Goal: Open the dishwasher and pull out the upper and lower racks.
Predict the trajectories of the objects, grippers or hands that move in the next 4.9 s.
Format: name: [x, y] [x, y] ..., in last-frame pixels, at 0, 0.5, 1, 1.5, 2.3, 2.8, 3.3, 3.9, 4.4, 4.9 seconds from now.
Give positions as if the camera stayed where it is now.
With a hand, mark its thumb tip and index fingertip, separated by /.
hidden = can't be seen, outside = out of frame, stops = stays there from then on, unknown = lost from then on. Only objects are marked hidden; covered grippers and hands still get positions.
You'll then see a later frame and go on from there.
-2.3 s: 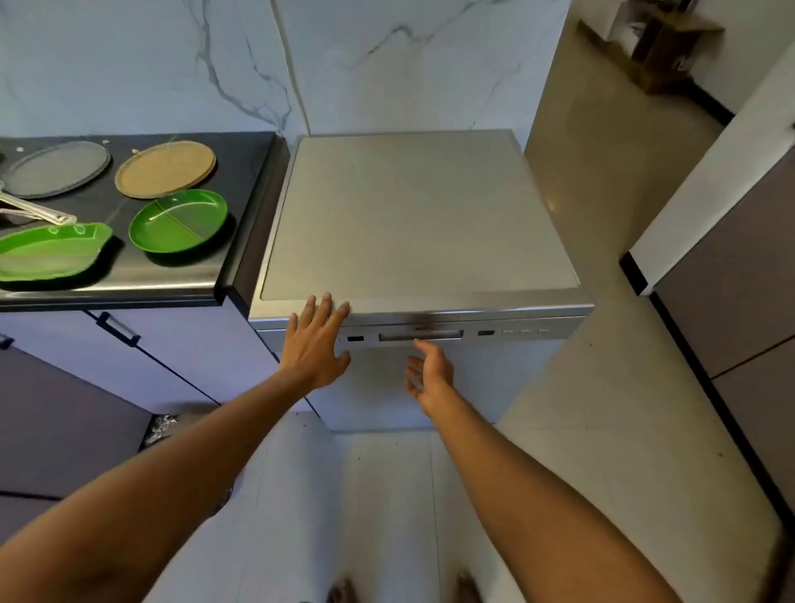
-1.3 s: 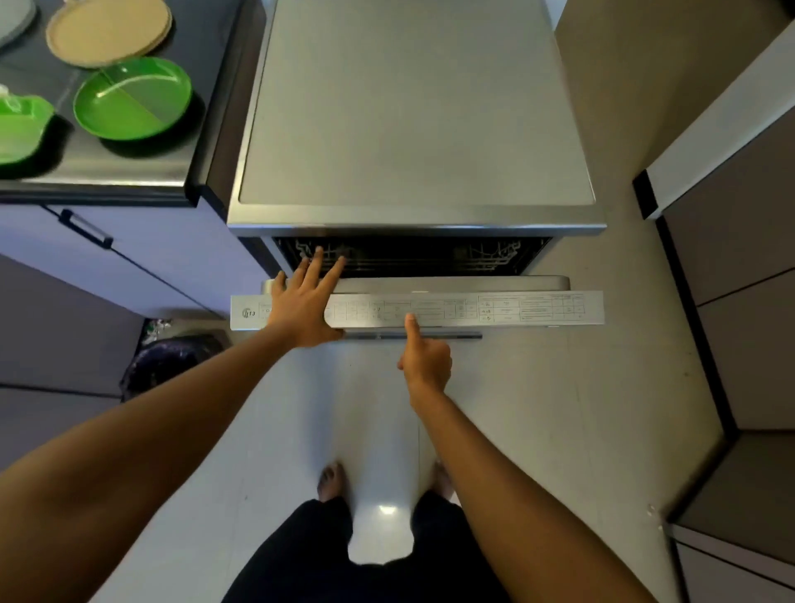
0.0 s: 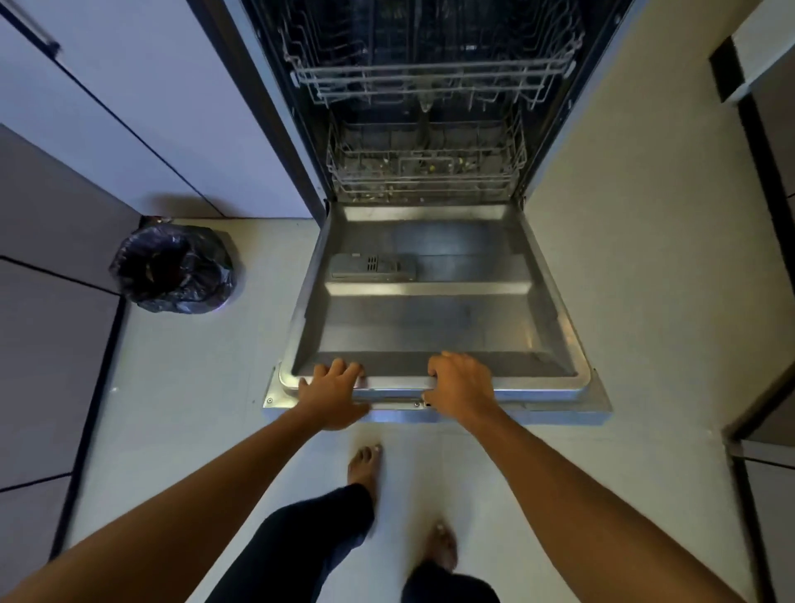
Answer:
stainless steel dishwasher door: [429, 298] [430, 325] [427, 326] [423, 319] stops
lower wire dishwasher rack: [425, 159] [425, 159] [425, 159] [425, 159] [425, 159] [425, 159] [425, 159] [423, 176] [426, 195] [425, 222]
left hand: [372, 409]/[362, 382] [378, 440]/[372, 413] [390, 429]/[389, 416] [361, 387]/[362, 383] [373, 163]/[375, 155] [385, 182]/[384, 156] [387, 198]/[390, 167] [389, 232]/[389, 204] [390, 277]/[388, 249] [391, 330]/[386, 300]
right hand: [427, 390]/[433, 377] [436, 436]/[429, 428] [428, 419]/[417, 415] [408, 409]/[414, 409] [427, 170]/[433, 170] [427, 189]/[440, 163] [427, 194]/[426, 153] [419, 210]/[429, 190] [426, 255]/[428, 234] [424, 293]/[428, 289]

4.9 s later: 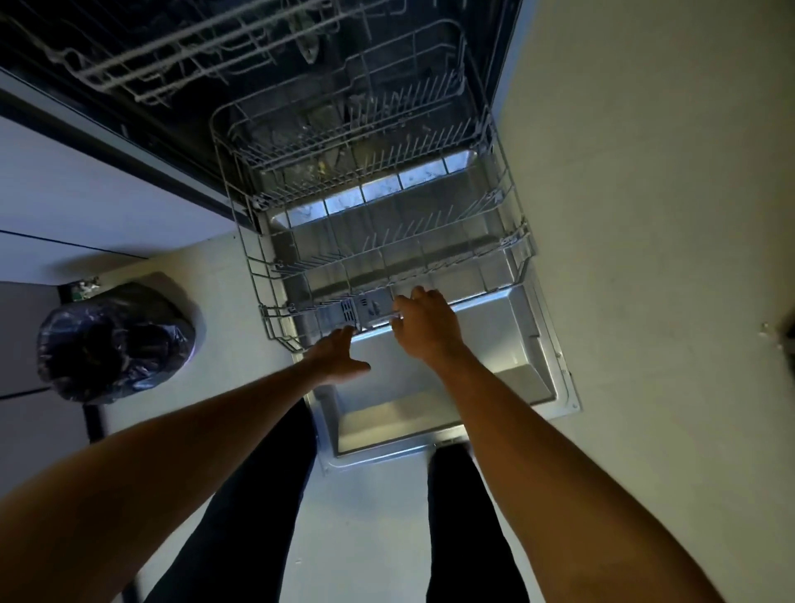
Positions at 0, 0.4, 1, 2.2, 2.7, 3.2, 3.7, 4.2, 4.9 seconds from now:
lower wire dishwasher rack: [373, 205] [387, 252] [394, 272] [393, 279] stops
upper wire dishwasher rack: [211, 31] [211, 31] hidden [303, 24] [299, 26] [303, 67] [333, 167] [348, 209] [348, 186]
left hand: [370, 369]/[355, 326] [385, 428]/[371, 384] [390, 434]/[383, 412] [202, 23]/[213, 55] [214, 82]/[220, 123] [268, 247]/[266, 253] [312, 407]/[307, 404] [326, 473]/[324, 461] [288, 465]/[302, 459]
right hand: [394, 316]/[399, 305] [419, 381]/[417, 379] [425, 400]/[426, 394] [241, 17]/[271, 24] [258, 87]/[289, 96] [308, 244]/[329, 236] [358, 408]/[372, 392] [383, 468]/[388, 442] [367, 480]/[386, 452]

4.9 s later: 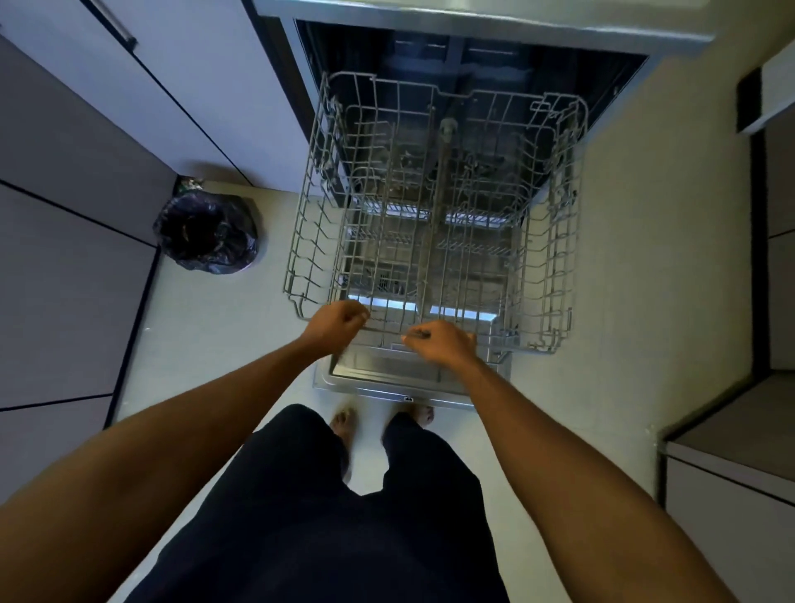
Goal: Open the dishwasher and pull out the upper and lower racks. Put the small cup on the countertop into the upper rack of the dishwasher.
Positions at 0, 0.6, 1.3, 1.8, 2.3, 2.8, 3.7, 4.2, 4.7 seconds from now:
small white cup: hidden hidden outside outside outside outside outside outside [216, 152]
left hand: [364, 313]/[367, 318] [175, 280]/[186, 280] outside outside outside outside outside outside [148, 151]/[144, 149]
right hand: [399, 336]/[407, 335] [276, 279]/[277, 289] outside outside outside outside outside outside [184, 161]/[226, 134]

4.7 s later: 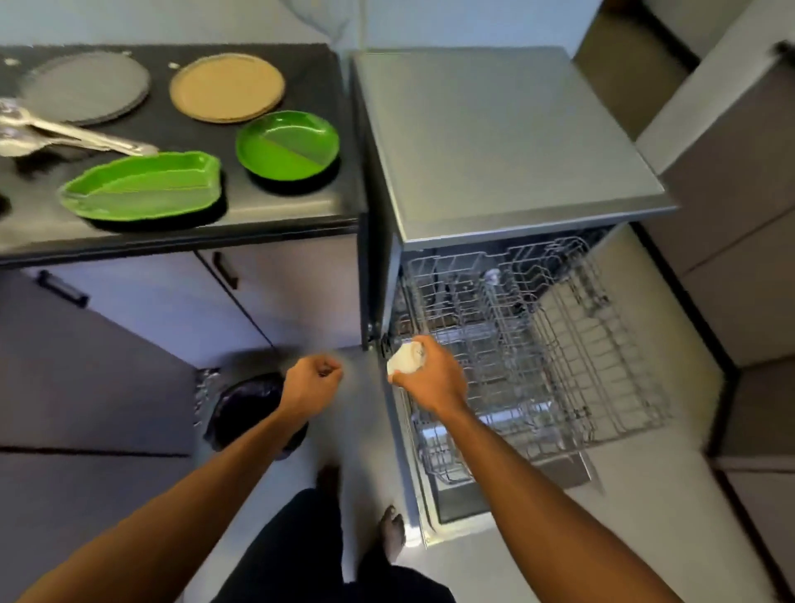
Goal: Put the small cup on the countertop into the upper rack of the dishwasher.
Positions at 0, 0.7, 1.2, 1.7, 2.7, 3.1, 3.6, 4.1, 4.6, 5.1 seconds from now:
small white cup: [406, 361] [448, 297] [428, 289] stops
left hand: [340, 376]/[342, 377] [414, 299]/[410, 296] [418, 294]/[415, 286] [419, 296]/[411, 291] [129, 417]/[138, 411] outside outside outside outside outside
right hand: [388, 377]/[410, 344] [436, 310]/[452, 284] [428, 302]/[430, 272] [436, 302]/[446, 284] [291, 355]/[284, 351] outside outside outside outside outside

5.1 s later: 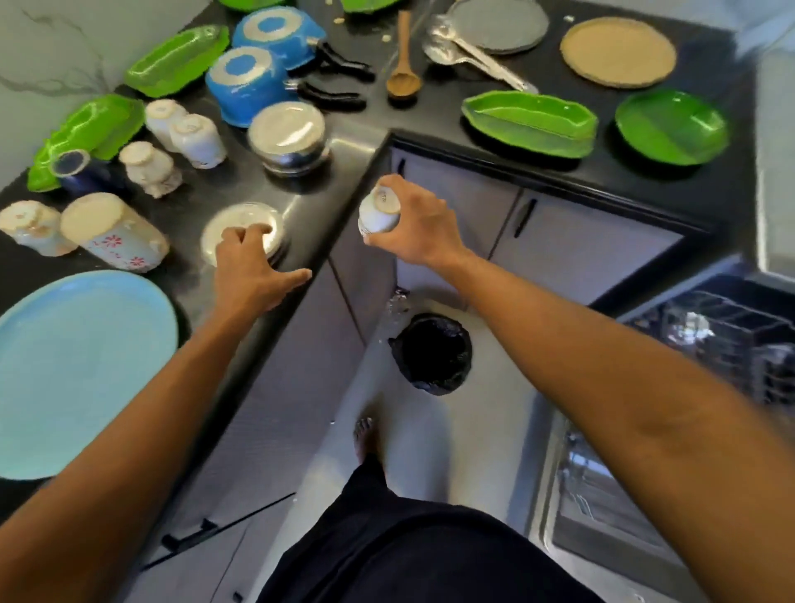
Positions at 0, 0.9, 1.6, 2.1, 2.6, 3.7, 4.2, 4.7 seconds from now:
small white cup: [379, 211] [768, 417] [704, 357] [685, 357] [694, 362] stops
left hand: [308, 272]/[266, 231] [691, 387]/[685, 383] [691, 345]/[695, 336] [695, 347]/[711, 337] [679, 341]/[695, 341] [352, 320]/[359, 316] [210, 285]/[191, 268] [231, 284]/[208, 265]
right hand: [366, 234]/[379, 192] [741, 418]/[791, 407] [696, 373]/[716, 342] [683, 378]/[692, 341] [714, 376]/[715, 366] [456, 309]/[453, 312] [207, 220]/[203, 212] [144, 248]/[98, 188]

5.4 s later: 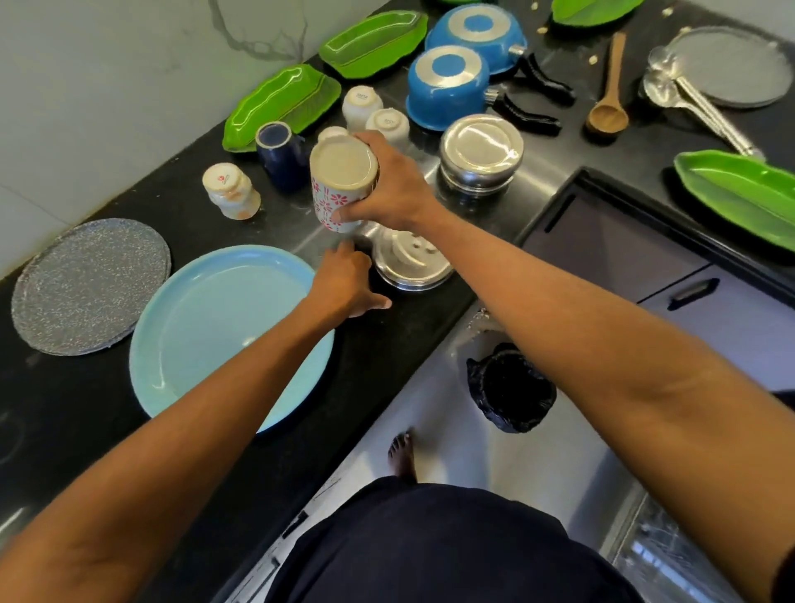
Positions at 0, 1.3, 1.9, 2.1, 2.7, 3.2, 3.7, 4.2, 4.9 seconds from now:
white mug with red flower pattern: [343, 182] outside outside outside outside outside outside outside hidden
left hand: [392, 301]/[367, 269] outside/[792, 559] outside outside outside outside outside [565, 393]/[569, 394] [309, 256]/[289, 238]
right hand: [334, 215]/[349, 148] outside outside outside outside outside outside [687, 452]/[677, 443] [347, 203]/[350, 200]

